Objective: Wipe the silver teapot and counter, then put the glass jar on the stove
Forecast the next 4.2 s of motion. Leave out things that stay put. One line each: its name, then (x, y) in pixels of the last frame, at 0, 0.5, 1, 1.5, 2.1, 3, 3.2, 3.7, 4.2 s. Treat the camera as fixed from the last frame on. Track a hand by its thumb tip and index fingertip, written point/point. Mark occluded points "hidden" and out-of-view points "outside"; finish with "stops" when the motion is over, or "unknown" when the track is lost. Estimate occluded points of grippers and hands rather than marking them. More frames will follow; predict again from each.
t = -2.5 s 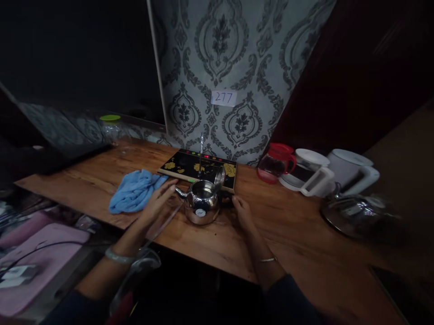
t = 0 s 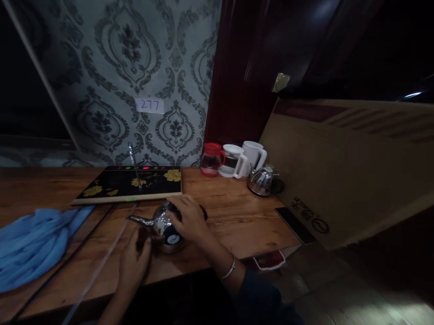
silver teapot with black handle: (170, 227) (173, 224) (174, 226) (179, 229) (178, 228) (196, 217) (205, 212) (218, 197) (229, 185)
right hand: (168, 212)/(165, 199) (201, 209)/(199, 202) (199, 212)/(199, 211) (200, 218)/(198, 215) (201, 217)/(200, 216) (219, 208)/(217, 206) (226, 205)/(224, 202) (236, 205)/(240, 194) (238, 210)/(235, 201)

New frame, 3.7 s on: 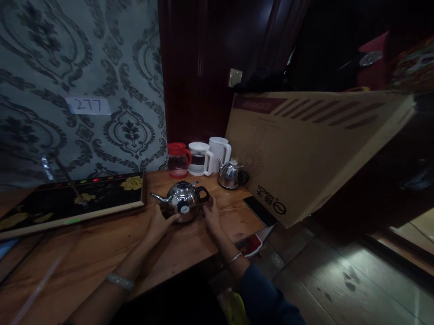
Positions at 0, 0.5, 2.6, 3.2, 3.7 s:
silver teapot with black handle: (183, 201) (195, 187) (206, 179) stops
left hand: (178, 213)/(168, 206) (191, 195)/(183, 187) (202, 189)/(195, 179) (203, 188)/(195, 179) unknown
right hand: (203, 206)/(207, 194) (205, 210)/(203, 202) (226, 187)/(225, 184) stops

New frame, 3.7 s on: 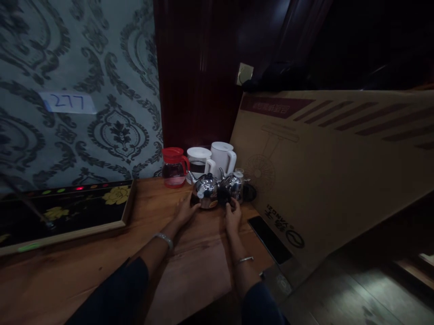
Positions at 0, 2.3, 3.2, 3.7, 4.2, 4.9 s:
silver teapot with black handle: (206, 191) (118, 294) (128, 280) (118, 288) (107, 298) (122, 284)
blue cloth: hidden (30, 288) (125, 269) (115, 315) (182, 238) (186, 234)
right hand: (228, 203)/(229, 198) (141, 306)/(153, 320) (136, 310)/outside outside/(154, 285) (166, 272)/(180, 226) (176, 242)/(176, 235)

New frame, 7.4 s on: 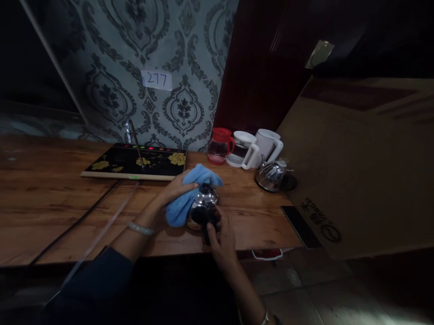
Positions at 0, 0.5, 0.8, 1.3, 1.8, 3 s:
blue cloth: (188, 192) (183, 212) (198, 222) (178, 203) (181, 233) (226, 214)
left hand: (199, 184)/(199, 173) (185, 207)/(182, 196) (193, 233)/(195, 215) (189, 186)/(189, 182) (183, 221)/(184, 220) (204, 205)/(201, 186)
right hand: (210, 224)/(213, 207) (211, 223)/(213, 214) (211, 226)/(213, 214) (212, 225)/(213, 217) (212, 225)/(213, 218) (228, 216)/(224, 206)

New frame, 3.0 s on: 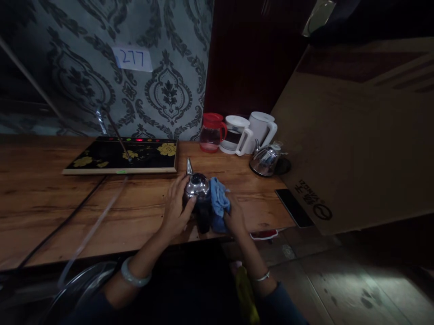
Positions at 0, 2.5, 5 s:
silver teapot with black handle: (198, 193) (196, 192) (238, 156)
blue cloth: (219, 202) (189, 221) hidden
left hand: (194, 196)/(190, 176) (181, 219)/(175, 209) unknown
right hand: (221, 204)/(217, 195) (202, 216)/(206, 209) (253, 154)/(253, 159)

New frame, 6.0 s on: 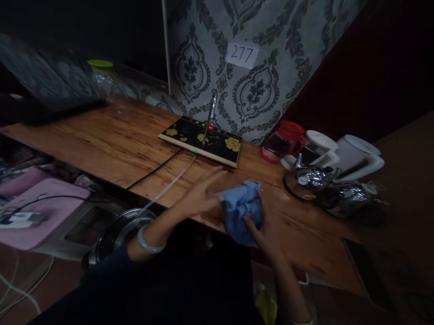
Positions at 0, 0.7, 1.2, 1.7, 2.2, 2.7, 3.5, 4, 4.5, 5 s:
blue cloth: (243, 209) (200, 188) (215, 177) (266, 203) (191, 179) (178, 178) (153, 199) (200, 175) (261, 188) (290, 230)
left hand: (225, 196)/(228, 178) (166, 173)/(169, 169) (167, 174)/(170, 172) (165, 174)/(170, 173) (157, 172)/(163, 172) (141, 173)/(144, 165) (126, 160)/(141, 160) (157, 167)/(158, 167) unknown
right hand: (246, 215)/(255, 193) (183, 206)/(183, 189) (206, 185)/(204, 176) (260, 206)/(257, 197) (198, 186)/(189, 174) (161, 186)/(160, 177) (152, 205)/(141, 195) (198, 186)/(197, 166) (261, 194)/(261, 180) (288, 236)/(290, 220)

